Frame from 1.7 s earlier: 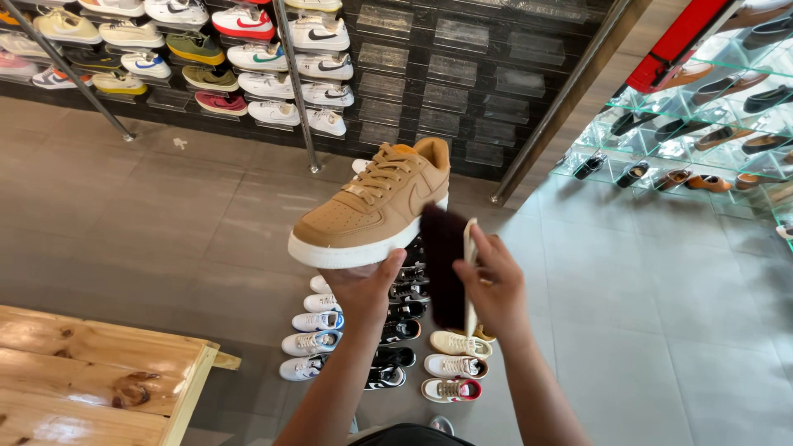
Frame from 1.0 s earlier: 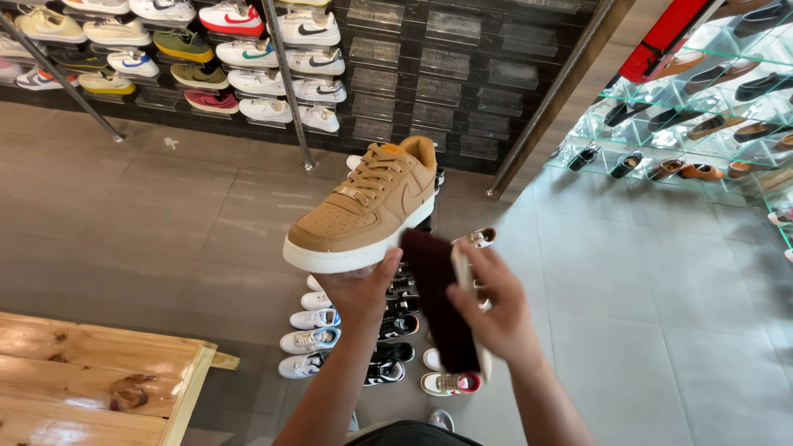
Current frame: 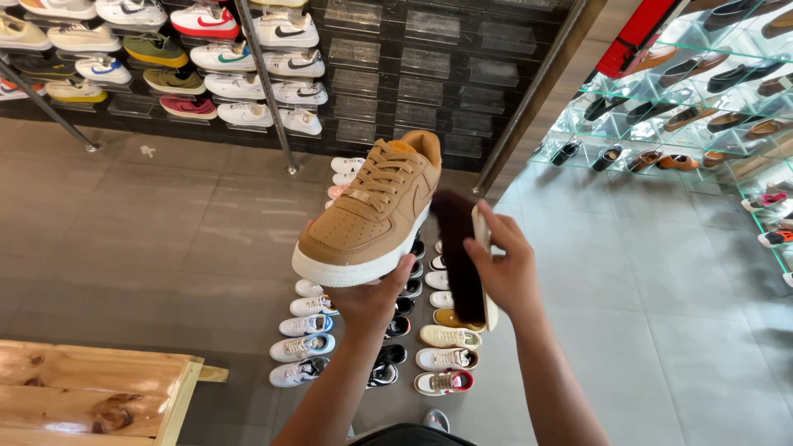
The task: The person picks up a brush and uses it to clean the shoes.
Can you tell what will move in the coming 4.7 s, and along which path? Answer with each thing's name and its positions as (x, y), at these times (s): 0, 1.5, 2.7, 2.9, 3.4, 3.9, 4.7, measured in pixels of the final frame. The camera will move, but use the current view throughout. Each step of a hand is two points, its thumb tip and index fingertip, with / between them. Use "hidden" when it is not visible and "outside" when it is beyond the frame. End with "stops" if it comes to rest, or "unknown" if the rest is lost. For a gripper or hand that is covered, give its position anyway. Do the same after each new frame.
tan sneaker with white sole: (370, 211) (388, 217) (479, 263) (485, 280) (464, 289) (455, 283) (427, 238)
dark-bristled brush with cream handle: (466, 260) (485, 284) (478, 355) (482, 375) (518, 282) (536, 229) (501, 270)
left hand: (409, 266)/(323, 224) (422, 266)/(331, 231) (456, 304)/(421, 271) (459, 335)/(426, 310) (466, 330)/(451, 323) (463, 333)/(451, 323) (438, 308)/(427, 297)
right hand: (471, 253)/(483, 213) (499, 260)/(509, 231) (492, 290)/(470, 276) (500, 294)/(480, 284) (548, 268)/(552, 257) (552, 251)/(582, 203) (518, 290)/(538, 237)

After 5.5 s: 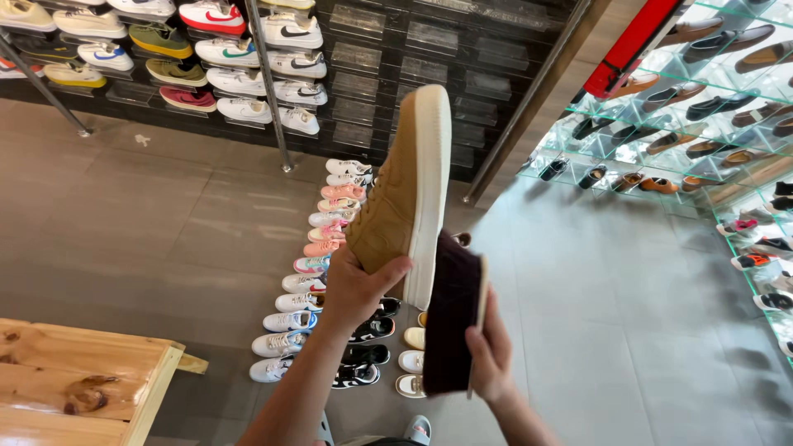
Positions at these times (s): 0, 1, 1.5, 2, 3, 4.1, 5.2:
tan sneaker with white sole: (403, 198) (433, 227) (429, 237) (424, 197) (395, 189) (412, 215) (430, 206)
dark-bristled brush with cream handle: (455, 316) (516, 167) (522, 134) (471, 235) (397, 322) (417, 295) (447, 261)
left hand: (410, 266)/(399, 254) (426, 282)/(419, 269) (417, 291)/(409, 275) (402, 254)/(398, 236) (370, 227)/(383, 211) (375, 256)/(368, 270) (387, 264)/(404, 263)
right hand: (476, 322)/(498, 280) (526, 201)/(558, 151) (532, 161)/(568, 114) (483, 222)/(506, 189) (459, 341)/(433, 323) (475, 324)/(452, 295) (505, 281)/(482, 256)

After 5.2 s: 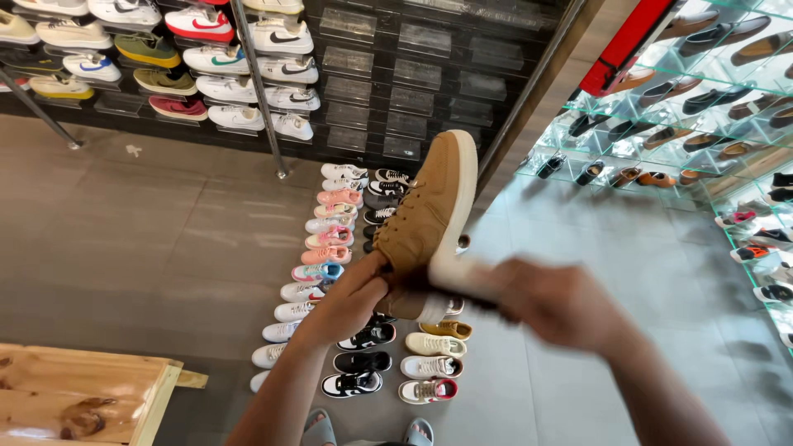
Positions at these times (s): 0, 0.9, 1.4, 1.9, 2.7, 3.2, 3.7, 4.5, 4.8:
tan sneaker with white sole: (429, 223) (388, 225) (376, 229) (350, 250) (310, 260) (310, 250) (295, 239) (309, 242) (314, 283)
dark-bristled brush with cream handle: (449, 282) (460, 379) (488, 301) (440, 321) (369, 262) (435, 222) (285, 408) (379, 309) (450, 249)
left hand: (386, 285)/(404, 282) (388, 279)/(391, 253) (384, 270)/(380, 250) (314, 271)/(333, 260) (289, 297)/(306, 291) (281, 286)/(301, 281) (269, 276)/(288, 270) (268, 274)/(273, 275) (257, 301)/(302, 284)
right hand: (509, 303)/(485, 277) (481, 389)/(453, 354) (499, 350)/(521, 299) (451, 333)/(455, 297) (393, 305)/(384, 273) (450, 235)/(459, 202) (311, 412)/(293, 399) (425, 353)/(411, 329) (461, 291)/(477, 252)

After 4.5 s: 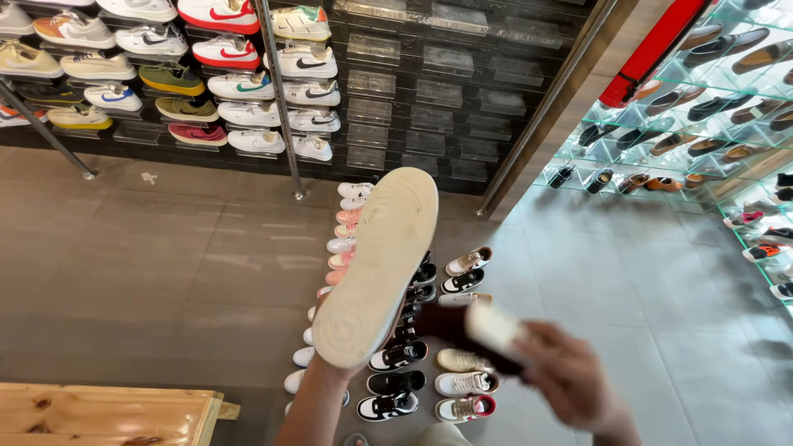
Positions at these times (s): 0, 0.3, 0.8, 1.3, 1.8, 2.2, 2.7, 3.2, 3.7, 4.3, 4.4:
tan sneaker with white sole: (377, 266) (402, 308) (405, 301) (434, 265) (430, 276) (444, 273) (435, 273) (429, 265) (428, 265) (433, 269) (441, 272)
dark-bristled brush with cream handle: (477, 332) (544, 268) (529, 263) (533, 250) (503, 270) (541, 246) (504, 259) (441, 344) (449, 415) (459, 393) (495, 296)
left hand: (338, 301)/(343, 302) (351, 330)/(385, 310) (376, 320)/(366, 334) (416, 319)/(384, 321) (416, 342)/(393, 338) (422, 345)/(407, 330) (427, 345)/(409, 338) (403, 319)/(406, 330) (392, 320)/(399, 322) (391, 320)/(396, 324) (395, 325)/(395, 329)
right hand: (535, 375)/(516, 351) (561, 310)/(575, 270) (552, 300)/(560, 264) (550, 285)/(560, 249) (531, 311)/(525, 291) (565, 284)/(570, 247) (545, 316)/(535, 292) (509, 409)/(483, 389) (534, 431)/(483, 425) (548, 409)/(517, 392) (573, 342)/(541, 320)

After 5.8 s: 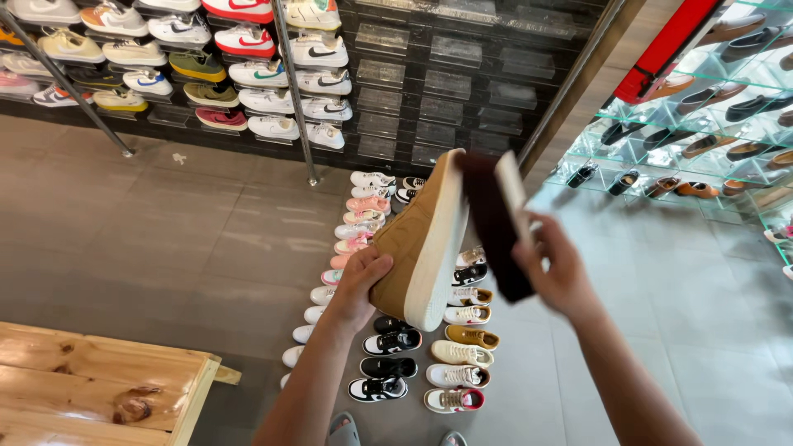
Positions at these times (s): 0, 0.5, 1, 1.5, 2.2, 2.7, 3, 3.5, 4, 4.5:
tan sneaker with white sole: (421, 242) (462, 258) (440, 243) (451, 249) (508, 228) (513, 216) (540, 193) (550, 243) (540, 216) (534, 223)
dark-bristled brush with cream handle: (499, 223) (560, 217) (599, 174) (574, 252) (638, 177) (631, 206) (541, 265) (621, 214) (657, 229) (637, 217)
left hand: (391, 266)/(399, 264) (411, 277)/(437, 273) (434, 276)/(453, 249) (477, 284)/(508, 270) (515, 258)/(543, 257) (481, 227)/(514, 234) (503, 215)/(517, 218) (514, 263)/(509, 277) (504, 277)/(508, 270) (494, 294)/(506, 279)
right hand: (520, 252)/(525, 223) (585, 248)/(588, 215) (610, 220)/(639, 167) (619, 287)/(611, 270) (646, 235)/(669, 199) (666, 263)/(681, 223) (609, 321)/(584, 297) (633, 259)/(644, 217) (663, 269)/(684, 227) (635, 263)/(637, 224)

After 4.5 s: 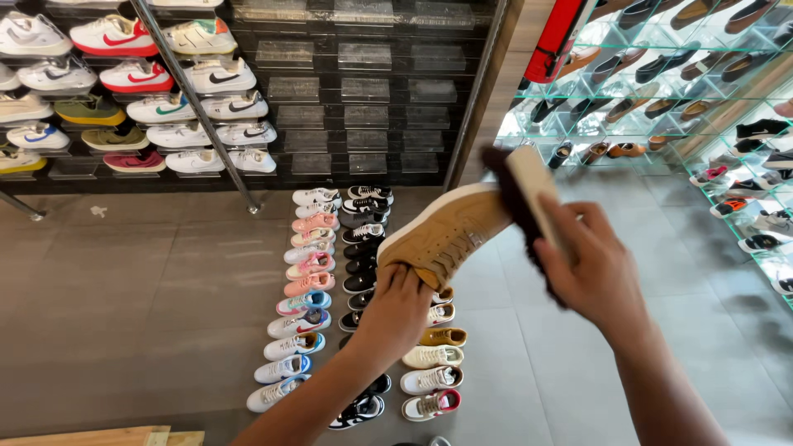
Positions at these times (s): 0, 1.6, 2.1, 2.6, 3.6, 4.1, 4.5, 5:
tan sneaker with white sole: (446, 233) (438, 253) (440, 246) (345, 284) (293, 314) (242, 279) (232, 254) (246, 252)
dark-bristled brush with cream handle: (530, 217) (408, 300) (507, 228) (478, 346) (380, 251) (305, 320) (209, 393) (219, 384)
left hand: (419, 314)/(428, 296) (402, 304)/(414, 295) (458, 335)/(452, 322) (344, 335)/(332, 296) (275, 375)/(302, 356) (219, 320)/(255, 305) (228, 286)/(247, 269) (226, 294)/(266, 286)
right hand: (536, 265)/(532, 224) (455, 328)/(430, 293) (524, 267)/(535, 228) (514, 360)/(495, 338) (390, 260)/(392, 224) (352, 350)/(338, 334) (273, 403)/(255, 375) (268, 400)/(270, 392)

